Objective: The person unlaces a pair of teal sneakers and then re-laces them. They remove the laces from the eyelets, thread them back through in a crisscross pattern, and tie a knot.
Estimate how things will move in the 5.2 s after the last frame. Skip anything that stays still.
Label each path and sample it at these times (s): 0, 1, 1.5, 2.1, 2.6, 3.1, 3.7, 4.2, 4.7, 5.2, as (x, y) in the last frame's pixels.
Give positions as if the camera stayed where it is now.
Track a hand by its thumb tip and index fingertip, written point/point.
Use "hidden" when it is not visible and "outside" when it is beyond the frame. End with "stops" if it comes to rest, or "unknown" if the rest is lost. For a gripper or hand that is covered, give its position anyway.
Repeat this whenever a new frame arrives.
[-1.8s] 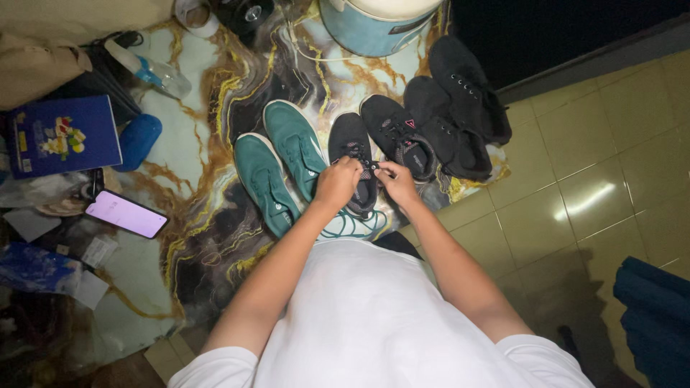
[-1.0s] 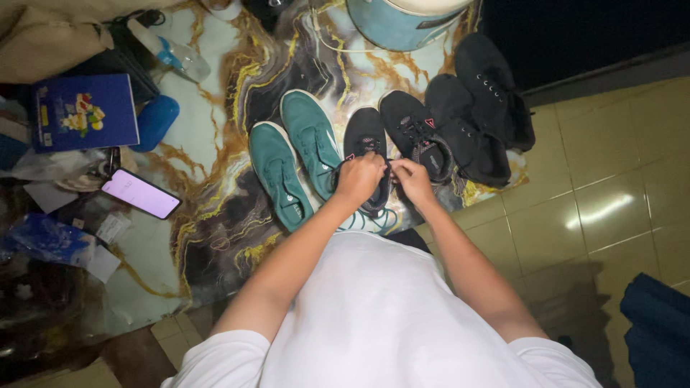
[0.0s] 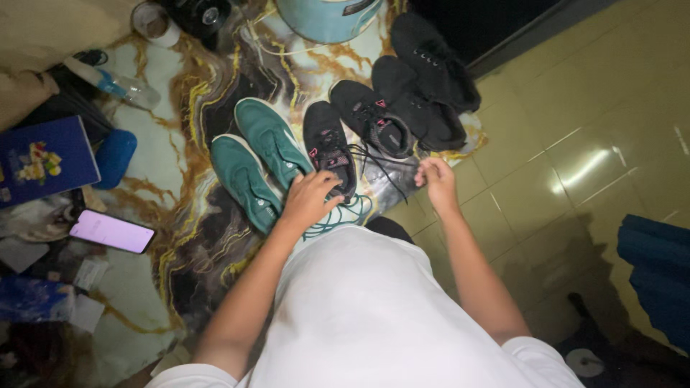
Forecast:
black shoelace: (379, 164) (357, 148) (372, 162) (359, 162) (329, 161) (330, 162) (326, 160) (321, 160) (328, 141) (324, 127)
left hand: (340, 201)/(338, 185) (346, 200)/(341, 186) (343, 204)/(339, 190) (326, 167)/(316, 160) (327, 167)/(324, 164) (325, 173)/(328, 167) (252, 167)/(257, 165) (220, 178)/(222, 171) (256, 110)/(263, 109) (286, 87)/(283, 76)
right hand: (425, 164)/(421, 164) (366, 145)/(364, 139) (467, 138)/(454, 120) (363, 135)/(362, 133) (335, 167)/(338, 166) (338, 172)/(339, 170) (388, 155)/(384, 146) (373, 150)/(364, 157) (354, 129)/(349, 129) (328, 120)/(326, 112)

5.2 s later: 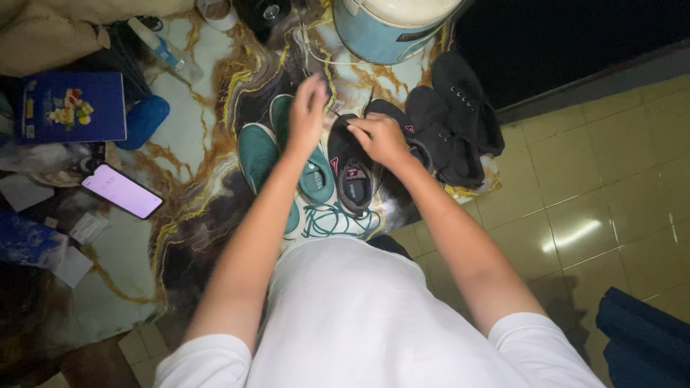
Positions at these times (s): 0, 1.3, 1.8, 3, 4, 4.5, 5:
black sneaker with pink logo: (350, 165) (350, 165) (350, 165) (345, 157) (343, 125) stops
plain black shoe: (444, 137) (444, 137) (444, 137) (429, 135) (446, 121) (411, 108) (411, 108)
plain black shoe: (467, 102) (467, 102) (467, 102) (456, 97) (482, 98) (439, 83) (439, 83)
teal shoelace: (329, 221) (329, 221) (329, 221) (329, 221) (329, 221) (329, 221) (299, 205)
black shoelace: (345, 135) (346, 156) (357, 161) (328, 123) stops
left hand: (320, 89)/(319, 78) (306, 165)/(302, 167) (303, 172)/(302, 174) (343, 180)/(333, 162) (345, 187)/(335, 168) (333, 174)/(336, 157) (282, 185)/(283, 173)
right hand: (351, 128)/(351, 120) (386, 144)/(381, 140) (390, 173)/(393, 171) (447, 149)/(455, 129) (439, 144)/(452, 121) (388, 163)/(399, 136) (331, 191)/(330, 185)

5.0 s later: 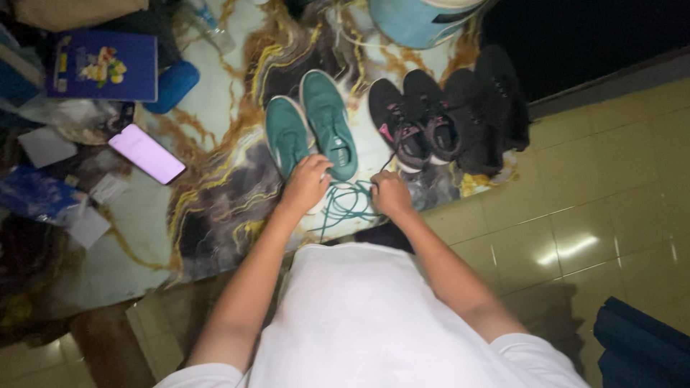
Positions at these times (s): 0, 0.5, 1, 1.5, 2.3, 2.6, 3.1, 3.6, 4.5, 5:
teal shoelace: (349, 200) (345, 194) (370, 153) (383, 164) (385, 161) (387, 162) (416, 169) (384, 172) (477, 143) (430, 124)
teal shoelace: (345, 211) (341, 206) (359, 181) (382, 187) (380, 171) (381, 176) (384, 180) (382, 188) stops
left hand: (328, 177)/(331, 164) (323, 174)/(338, 159) (330, 168)/(336, 149) (366, 173)/(379, 148) (382, 187)/(375, 180) (379, 179)/(380, 178) (373, 159)/(373, 169) (367, 147)/(370, 147) (342, 98)/(355, 97) outside/(350, 16)
right hand: (373, 187)/(372, 181) (365, 188)/(367, 185) (393, 172)/(393, 168) (388, 172)/(388, 169) (380, 178)/(384, 173) (392, 176)/(387, 177) (460, 166)/(451, 165) (397, 185)/(391, 181) (578, 210)/(572, 201) (475, 190)/(475, 185)

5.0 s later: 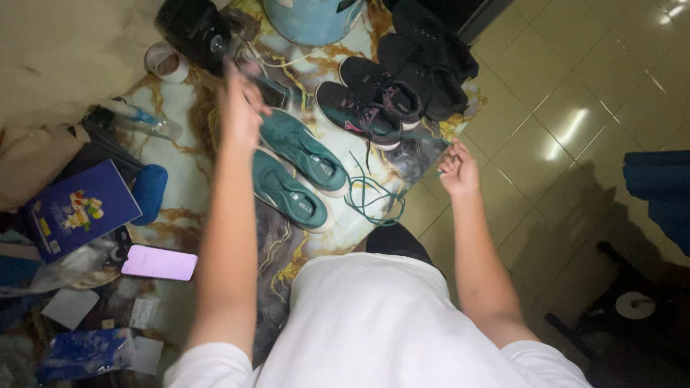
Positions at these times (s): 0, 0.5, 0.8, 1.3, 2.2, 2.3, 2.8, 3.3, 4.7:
teal sneaker: (305, 151) (305, 151) (305, 151) (305, 151) (325, 160) (327, 166) (329, 181) stops
teal shoelace: (372, 124) (396, 148) (344, 149) (333, 138) (323, 141) (329, 142) (291, 117) (298, 114) (298, 107)
left hand: (231, 68)/(257, 73) (212, 119)/(216, 113) (240, 147)/(214, 126) (334, 178)/(335, 164) (309, 146)/(297, 128) (308, 152)/(282, 132) (319, 181)/(311, 162) (316, 170)/(316, 161) (314, 161)/(314, 153)
right hand: (457, 147)/(455, 141) (485, 152)/(481, 146) (397, 137)/(387, 120) (340, 156)/(334, 152) (329, 147)/(328, 141) (338, 148)/(337, 145) (352, 174)/(350, 168) (335, 151)/(328, 151) (322, 152)/(319, 152)

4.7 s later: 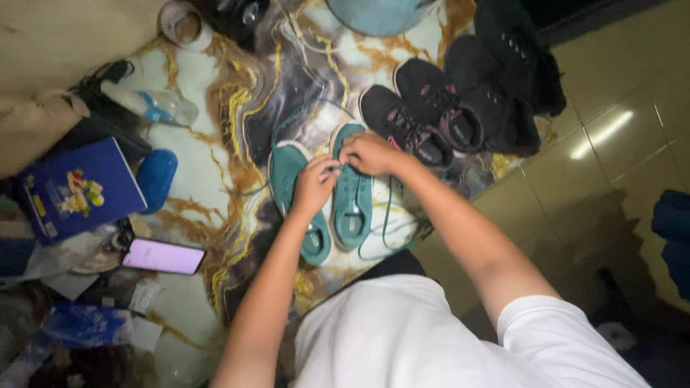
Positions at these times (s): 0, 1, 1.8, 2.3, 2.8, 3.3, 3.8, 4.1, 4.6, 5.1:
teal shoelace: (329, 106) (331, 115) (356, 130) (373, 135) (368, 133) (363, 119) (378, 148) (361, 156) (260, 193) (303, 128)
left hand: (337, 169)/(338, 160) (343, 175)/(341, 177) (346, 170)/(340, 168) (350, 166)/(338, 167) (340, 162)/(338, 164) (354, 217)/(347, 221) (336, 206)/(343, 208) (337, 216)/(346, 215) (181, 222)/(184, 214) (350, 222)/(336, 195)
right hand: (348, 163)/(344, 162) (353, 176)/(346, 170) (416, 201)/(415, 187) (406, 181)/(405, 169) (400, 199)/(404, 181) (363, 209)/(362, 196) (353, 225)/(345, 226) (353, 213)/(349, 211) (356, 179)/(353, 160) (349, 163)/(342, 150)

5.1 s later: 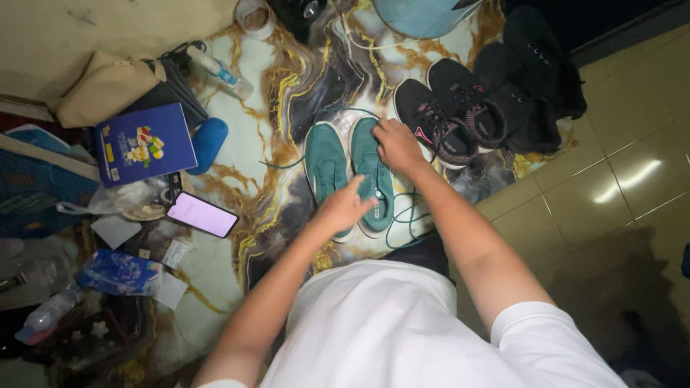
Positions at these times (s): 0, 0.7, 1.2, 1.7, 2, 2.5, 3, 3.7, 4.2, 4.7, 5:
teal sneaker: (371, 175) (369, 175) (369, 175) (380, 174) (389, 176) (389, 181) (353, 164) (358, 160) (358, 160) (366, 172) (364, 168)
teal shoelace: (343, 110) (364, 146) (431, 165) (455, 147) (477, 111) (476, 121) (411, 169) (406, 187) (384, 153) (393, 142) (387, 135)
left hand: (375, 202)/(365, 175) (367, 206)/(353, 172) (367, 203)/(353, 170) (367, 199)/(356, 174) (370, 203)/(365, 182) (367, 202)/(361, 178) (355, 191)/(336, 169) (392, 212)/(391, 208) (377, 170)/(379, 168) (379, 176)/(366, 153) (379, 172)/(365, 151)
right hand: (380, 149)/(376, 135) (391, 136)/(391, 133) (498, 175)/(498, 188) (539, 142)/(534, 154) (549, 75)/(545, 87) (551, 114)/(542, 121) (461, 172)/(449, 176) (449, 146)/(433, 146) (378, 199)/(370, 210) (386, 143)/(383, 144) (379, 141)/(375, 139)

